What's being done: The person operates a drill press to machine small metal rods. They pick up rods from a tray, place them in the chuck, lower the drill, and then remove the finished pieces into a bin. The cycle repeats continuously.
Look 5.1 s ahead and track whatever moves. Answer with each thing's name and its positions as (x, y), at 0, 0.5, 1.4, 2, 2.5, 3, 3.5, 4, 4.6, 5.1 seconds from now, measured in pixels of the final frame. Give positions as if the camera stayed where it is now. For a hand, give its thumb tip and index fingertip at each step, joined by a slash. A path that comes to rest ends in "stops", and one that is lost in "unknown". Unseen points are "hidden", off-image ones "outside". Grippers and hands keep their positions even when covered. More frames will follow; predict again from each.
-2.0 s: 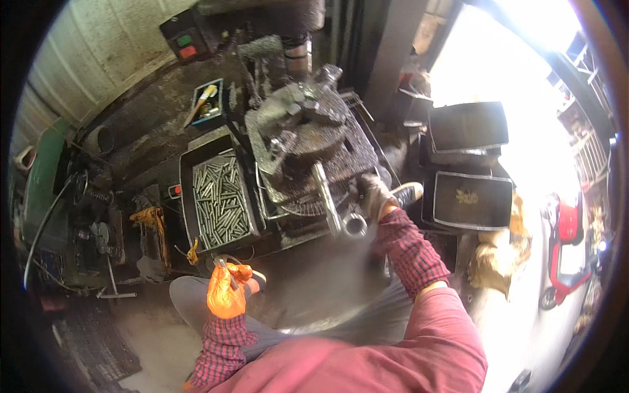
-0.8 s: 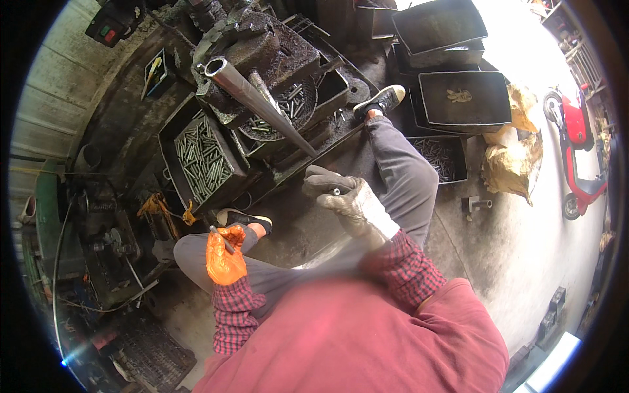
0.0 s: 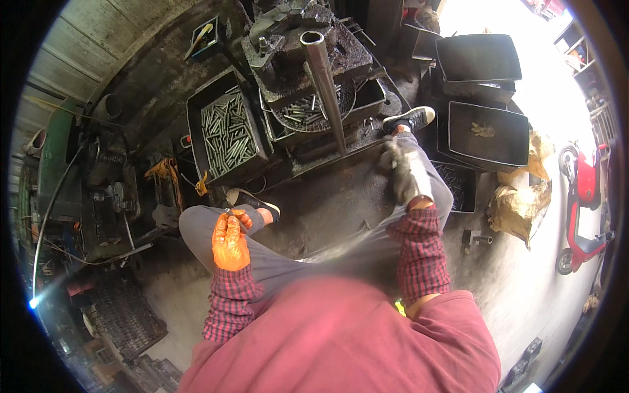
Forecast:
small steel rod: (231, 214) (234, 216) (242, 218) (244, 223) (244, 221) (245, 222) (246, 222) (248, 220) (248, 221) (251, 213)
small steel rod: hidden hidden (344, 211) (331, 230) (332, 231) (335, 221) (337, 218) (336, 211) (330, 206) (366, 149)
left hand: (230, 218)/(236, 213) (230, 217)/(237, 212) (236, 220)/(242, 213) (238, 222)/(244, 215) (239, 220)/(245, 215) (240, 221)/(244, 214) (240, 220)/(244, 214) (242, 220)/(248, 213) (240, 221)/(246, 214) (253, 219)/(256, 212)
right hand: (393, 140)/(385, 142) (351, 175)/(351, 163) (336, 219)/(322, 203) (326, 239)/(306, 230) (326, 240)/(307, 233) (349, 199)/(324, 203) (340, 202)/(330, 206) (344, 199)/(332, 203) (338, 209)/(330, 204) (367, 153)/(361, 148)

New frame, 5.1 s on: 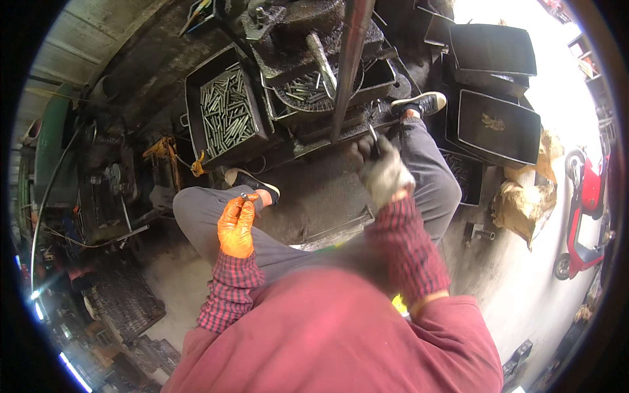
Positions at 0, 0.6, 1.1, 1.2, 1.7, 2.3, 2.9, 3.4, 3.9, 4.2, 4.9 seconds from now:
small steel rod: (246, 197) (206, 43) outside outside outside outside outside outside outside stops
steel T-handle chuck key: (349, 67) (349, 67) (347, 63) (276, 27) (279, 69) (294, 33) (294, 33) (294, 33) (319, 81) (325, 92) (271, 38)
left hand: (248, 204)/(251, 196) (215, 52)/(220, 46) outside outside outside outside outside outside outside outside outside
right hand: (373, 138)/(368, 132) (373, 128)/(366, 125) (362, 105)/(384, 70) (259, 139)/(288, 57) (306, 172)/(284, 106) (323, 196)/(319, 160) (336, 201)/(335, 163) (333, 203)/(332, 165) (350, 147)/(375, 108) (278, 129)/(279, 131) (305, 136)/(281, 78)

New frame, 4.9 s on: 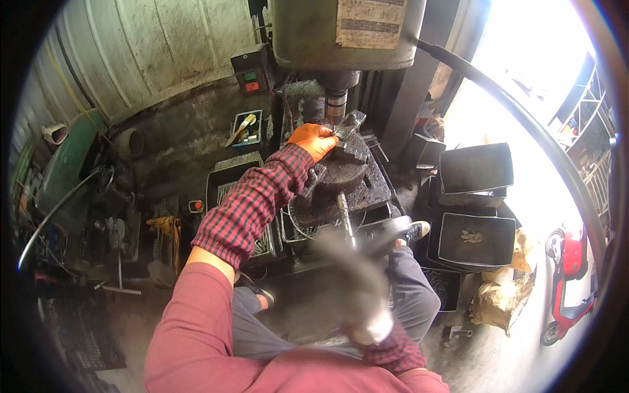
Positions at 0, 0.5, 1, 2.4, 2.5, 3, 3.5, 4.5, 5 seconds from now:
steel T-handle chuck key: (354, 252) (347, 255) (343, 260) (345, 260) (345, 260) (346, 260) (354, 259) stops
wooden-handled oil brush: (241, 129) (241, 129) (241, 129) (279, 126) (244, 128) (240, 133) stops
long drill press feed lever: (539, 133) (539, 133) (539, 133) (539, 133) (539, 133) (539, 133) (538, 156) (519, 165) (513, 167)
left hand: (337, 140)/(331, 137) (325, 145)/(316, 127) (234, 137)/(229, 130) (256, 136)/(258, 134) (229, 138)/(230, 135) (232, 153)/(208, 143) (230, 218)/(222, 212) (243, 221)/(233, 207) (243, 221)/(233, 208)
right hand: (350, 292)/(332, 247) (397, 215)/(411, 223) (407, 224)/(414, 230) (402, 226)/(413, 235) (403, 224)/(414, 236) (418, 227)/(420, 227) unknown

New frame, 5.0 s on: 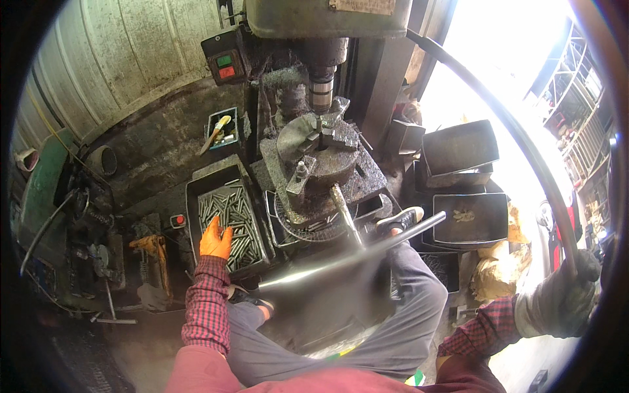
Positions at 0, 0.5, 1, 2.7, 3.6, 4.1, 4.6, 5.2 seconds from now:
steel T-handle chuck key: (359, 256) (359, 256) (359, 256) (359, 256) (359, 256) (359, 256) (359, 256) (369, 243)
long drill press feed lever: (519, 136) (514, 138) (506, 140) (527, 138) (536, 127) (544, 119) (572, 125) (538, 78)
right hand: (585, 257)/(585, 271) (572, 254)/(574, 269) (566, 258)/(564, 277) (596, 245)/(583, 268) (606, 228)/(595, 257) unknown

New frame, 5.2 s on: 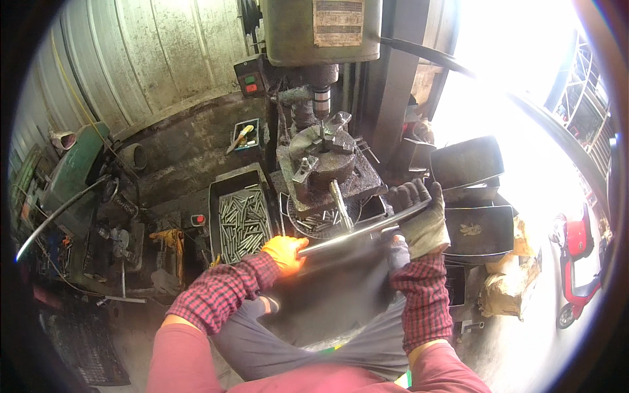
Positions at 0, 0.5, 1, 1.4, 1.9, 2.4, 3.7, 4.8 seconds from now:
steel T-handle chuck key: (362, 232) (356, 227) (348, 238) stops
yellow air blow gun: (215, 261) (215, 261) (215, 261) (215, 261) (215, 246) (282, 168) (279, 140) (219, 264)
left hand: (306, 258)/(305, 242) (325, 251)/(316, 233) (224, 284)/(206, 282) (227, 274)/(206, 282) (221, 255)/(209, 240) (279, 180)/(265, 176) (267, 146)/(261, 138) (225, 265)/(208, 256)
right hand: (438, 189)/(421, 191) (414, 148)/(398, 161) (411, 150)/(397, 156) (414, 147)/(401, 156) (421, 156)/(400, 170) (414, 155)/(397, 166) (419, 157)/(400, 168) (420, 159)/(401, 168)

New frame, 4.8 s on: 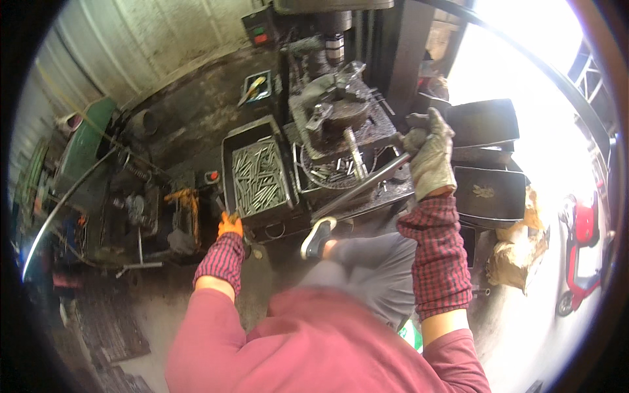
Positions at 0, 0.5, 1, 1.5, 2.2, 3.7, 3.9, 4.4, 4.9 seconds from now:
steel T-handle chuck key: (363, 185) (372, 182) (373, 191) (359, 195) (350, 177) (350, 177) (350, 177) (373, 187) (363, 182)
left hand: (240, 220)/(223, 212) (303, 102)/(296, 92) (338, 88)/(332, 87) (321, 78)/(322, 77) (318, 84)/(315, 84) (324, 80)/(324, 78) (328, 86)/(328, 85) (333, 91)/(331, 89) (335, 90)/(332, 89)
right hand: (436, 109)/(416, 117) (438, 118)/(412, 120) (315, 209)/(326, 186) (363, 226)/(363, 206) (395, 249)/(398, 228) (389, 254)/(393, 239) (386, 253)/(391, 235) (325, 205)/(325, 199) (351, 189)/(361, 172)

